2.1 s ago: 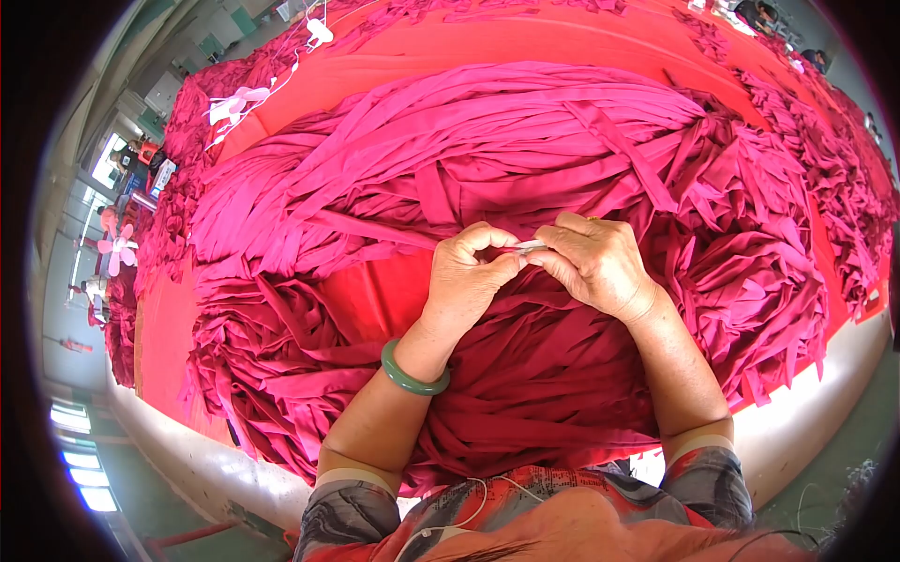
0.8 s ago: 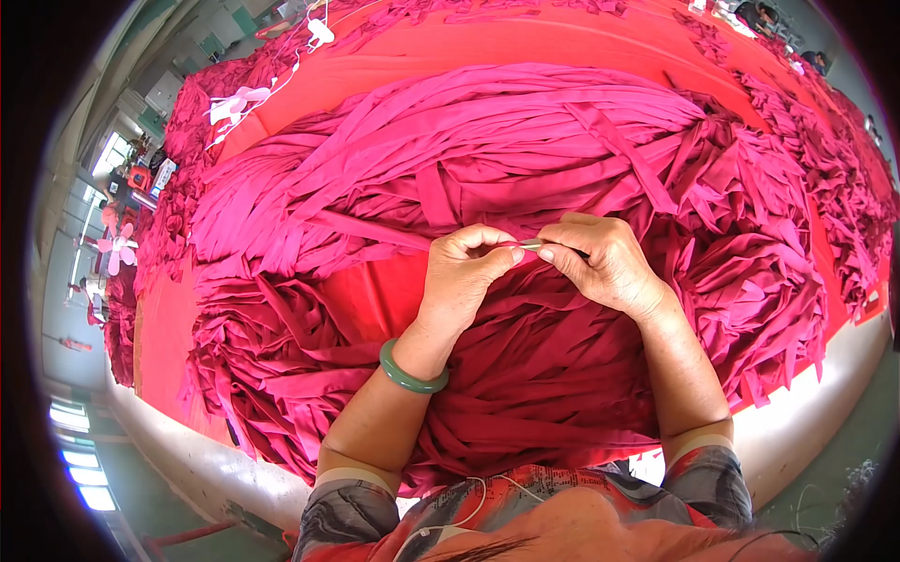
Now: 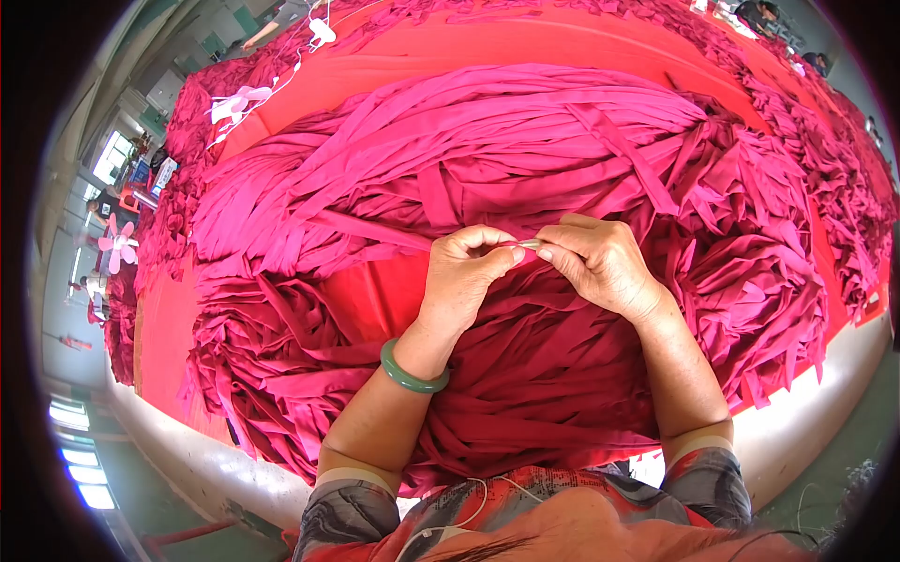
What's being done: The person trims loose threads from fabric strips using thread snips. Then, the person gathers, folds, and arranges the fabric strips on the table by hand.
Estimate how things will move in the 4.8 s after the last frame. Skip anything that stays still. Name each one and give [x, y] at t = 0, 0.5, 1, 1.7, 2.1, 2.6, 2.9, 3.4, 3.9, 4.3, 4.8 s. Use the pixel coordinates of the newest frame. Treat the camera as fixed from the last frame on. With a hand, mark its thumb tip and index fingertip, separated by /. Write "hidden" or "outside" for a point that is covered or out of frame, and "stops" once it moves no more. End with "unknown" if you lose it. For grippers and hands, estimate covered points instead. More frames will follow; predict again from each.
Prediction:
blue-handled thread snips: [534, 244] [534, 243] [563, 241] [565, 236] [557, 303] [546, 218] [515, 232] [526, 272] [543, 211] [552, 171] [576, 189]
single magenta fabric strip: [527, 256] [528, 256] [528, 255] [516, 259] [522, 294] hidden hidden hidden hidden hidden hidden
single magenta fabric strip: hidden hidden hidden hidden hidden [484, 235] [489, 215] [490, 243] [489, 241] [497, 199] [532, 214]
left hand: [520, 252]/[518, 244] [519, 252]/[518, 244] [519, 252]/[517, 237] [484, 221]/[494, 219] [494, 305]/[485, 305] [503, 300]/[506, 289] [473, 230]/[479, 221] [467, 219]/[470, 211] [454, 222]/[470, 223] [474, 219]/[475, 212] [497, 229]/[507, 234]
right hand: [545, 254]/[548, 241] [544, 254]/[546, 241] [541, 250]/[544, 240] [549, 250]/[554, 245] [575, 310]/[572, 306] [537, 230]/[534, 201] [523, 236]/[518, 225] [523, 270]/[522, 261] [525, 221]/[519, 220] [532, 177]/[534, 176] [547, 190]/[552, 203]

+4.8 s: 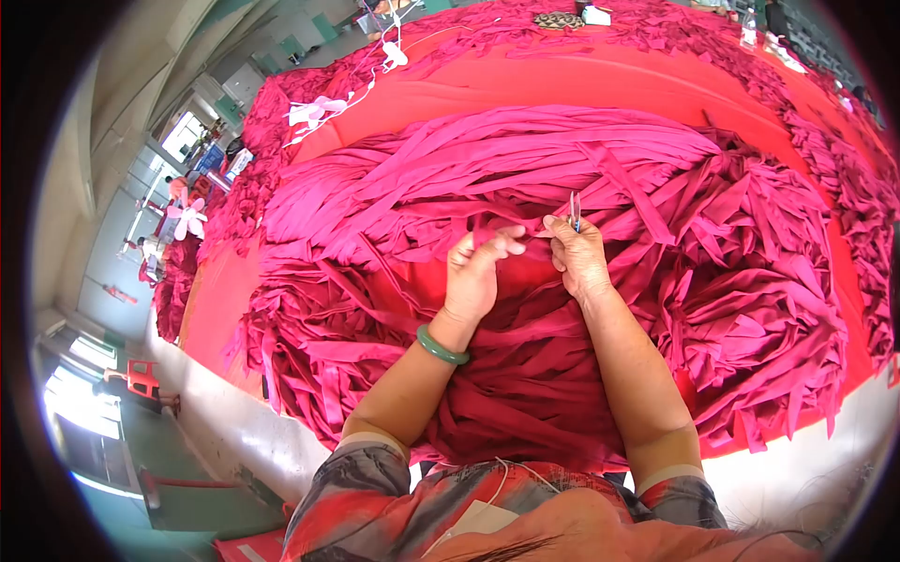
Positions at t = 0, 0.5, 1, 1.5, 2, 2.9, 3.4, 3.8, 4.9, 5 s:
blue-handled thread snips: [575, 215] [570, 216] [561, 217] [563, 224] [552, 229] [535, 256] [534, 252] [548, 248] [524, 260] [528, 259]
single magenta fabric strip: [532, 233] [522, 232] [525, 235] [535, 230] [532, 229] [518, 240] [521, 242] [510, 240] [500, 261] [503, 260]
left hand: [499, 242]/[505, 246] [496, 245]/[487, 230] [525, 255]/[512, 228] [524, 241]/[525, 217] [524, 233]/[527, 224] [520, 233]/[519, 234] [523, 237]/[523, 238] [512, 233]/[514, 232] [490, 260]/[491, 255] [493, 257]/[493, 255]
right hand: [550, 215]/[553, 226] [549, 217]/[546, 229] [545, 218]/[544, 231] [541, 231]/[554, 228] [535, 237]/[549, 229] [542, 240]/[526, 264] [542, 238]/[526, 256] [557, 233]/[537, 250] [508, 268]/[515, 259] [513, 267]/[519, 260]

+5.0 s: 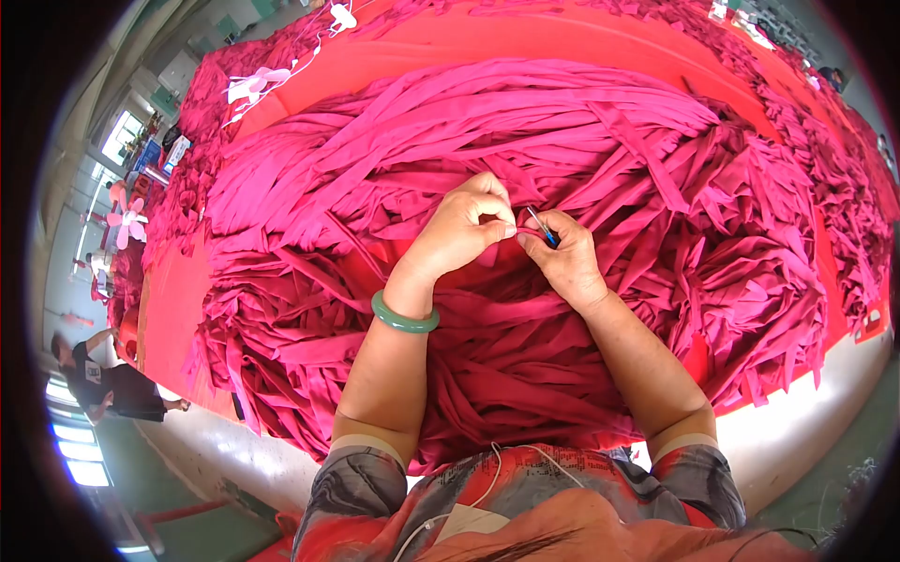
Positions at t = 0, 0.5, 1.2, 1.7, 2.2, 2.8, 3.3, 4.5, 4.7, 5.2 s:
blue-handled thread snips: [543, 229] [550, 218] [527, 235] [529, 231] [528, 229] [528, 229] [528, 229] [587, 205] [571, 208] [548, 218]
single magenta fabric strip: [517, 232] [525, 222] [515, 210] [517, 211] [519, 213] [520, 215] [520, 217] [528, 208] [510, 205] [501, 191]
left hand: [507, 229]/[509, 226] [508, 213]/[512, 214] [508, 209]/[512, 206] [512, 212]/[514, 212] [515, 215]/[516, 215] [516, 219]/[517, 219] [517, 221]/[519, 222] [478, 193]/[481, 192] [460, 186]/[465, 193] [449, 161]/[455, 167]
right hand: [525, 239]/[532, 230] [531, 226]/[537, 223] [544, 215]/[520, 249] [542, 215]/[525, 245] [539, 215]/[525, 244] [540, 214]/[526, 244] [539, 214]/[526, 246] [565, 209]/[562, 202] [555, 215]/[552, 204] [541, 222]/[538, 221]

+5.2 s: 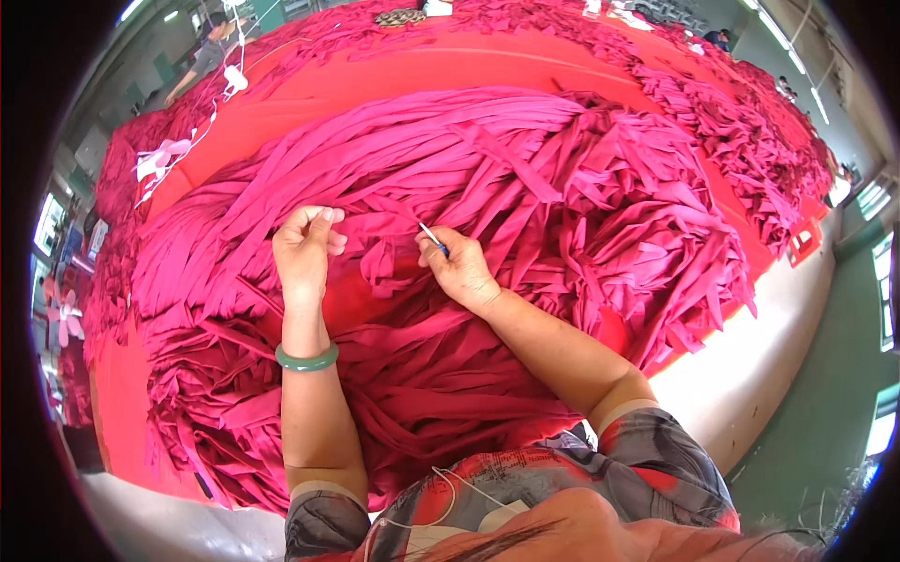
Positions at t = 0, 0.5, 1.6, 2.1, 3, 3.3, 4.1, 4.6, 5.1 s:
blue-handled thread snips: [435, 240] [408, 276] [353, 294] stops
single magenta fabric strip: [380, 225] [377, 257] hidden hidden hidden hidden hidden hidden hidden
bundle of dark magenta fabric strips: [443, 372] [443, 372] [443, 372] [478, 354] [478, 432] [421, 314] [402, 335] [425, 333] [451, 371]
small bunch of magenta fabric strips: hidden hidden hidden hidden hidden hidden [559, 511] [79, 270] [651, 250]
left hand: [329, 208]/[336, 213] [337, 230]/[333, 235] [507, 302]/[499, 256] [604, 307]/[593, 249] [586, 413]/[626, 390] [558, 448]/[576, 408] [527, 535]/[525, 528] unknown
right hand: [422, 244]/[421, 244] [400, 297]/[404, 282] [631, 327]/[624, 322] [647, 361]/[653, 349] [652, 166]/[610, 148] [584, 43]/[519, 31] [467, 5]/[402, 8] [665, 201]/[630, 180] [642, 325]/[598, 278]

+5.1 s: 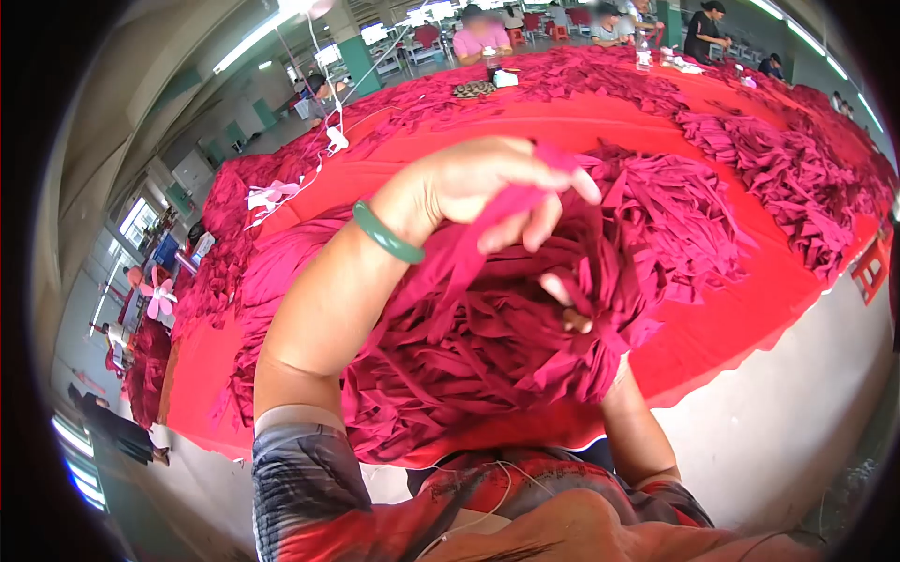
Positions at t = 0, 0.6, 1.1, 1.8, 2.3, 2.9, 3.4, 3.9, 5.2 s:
bundle of dark magenta fabric strips: [471, 358] [421, 387] [420, 395] [397, 321] [268, 160] [345, 129] [390, 153] [367, 110] [422, 184]
small bunch of magenta fabric strips: [492, 218] [445, 356] hidden hidden hidden hidden hidden hidden hidden
left hand: [566, 175]/[585, 205] [492, 359]/[479, 384] [524, 276]/[533, 242] [414, 470]/[430, 451] [253, 227]/[256, 213] [322, 200]/[324, 197] [325, 224]/[328, 229] [274, 149]/[277, 149] [309, 225]/[306, 222]
right hand: [583, 304]/[554, 273] [542, 247]/[507, 226] [562, 260]/[535, 236] [485, 37]/[465, 41] outside outside outside outside [592, 133]/[582, 137]

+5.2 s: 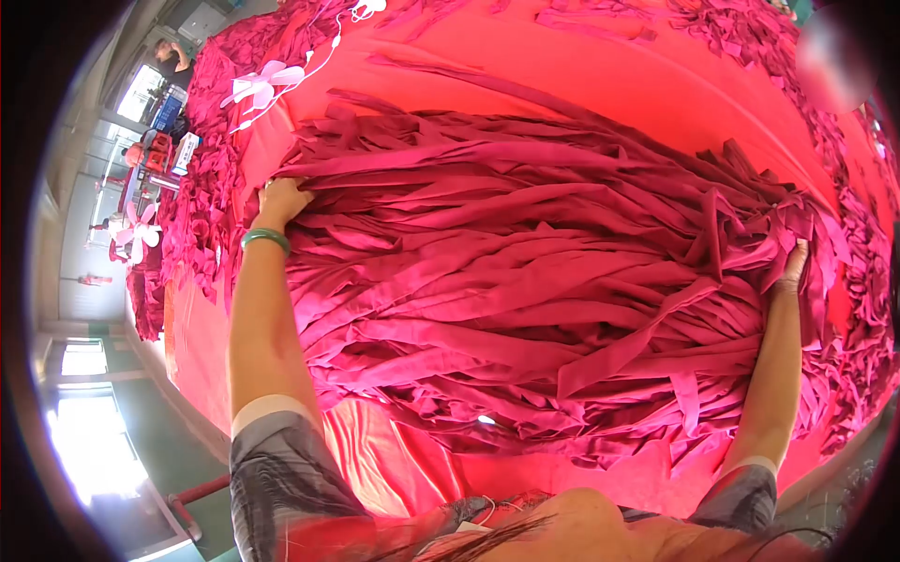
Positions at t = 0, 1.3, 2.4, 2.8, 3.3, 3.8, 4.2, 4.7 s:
blue-handled thread snips: [487, 420] [487, 420] [487, 420] [487, 420] [498, 430] [509, 441] [510, 442] [527, 480]
bundle of dark magenta fabric strips: [527, 166] [612, 125] [457, 134] [670, 518] stops
large bundle of magenta fabric strips: [520, 302] [520, 302] [520, 302] [520, 302] [520, 302] [520, 302] [548, 244] [560, 289]
left hand: [311, 193]/[306, 179] [449, 189]/[452, 173] [350, 172]/[350, 157] [423, 379]/[436, 361] [473, 442]/[485, 446] [497, 458]/[505, 456] [497, 464]/[502, 456] [515, 492]/[530, 487]
right hand: [795, 226]/[780, 211] [793, 214]/[784, 199] [529, 153]/[510, 137] [676, 432]/[662, 425] [742, 457]/[742, 451] [744, 478]/[748, 471] [790, 378]/[811, 351] [799, 458]/[816, 453]

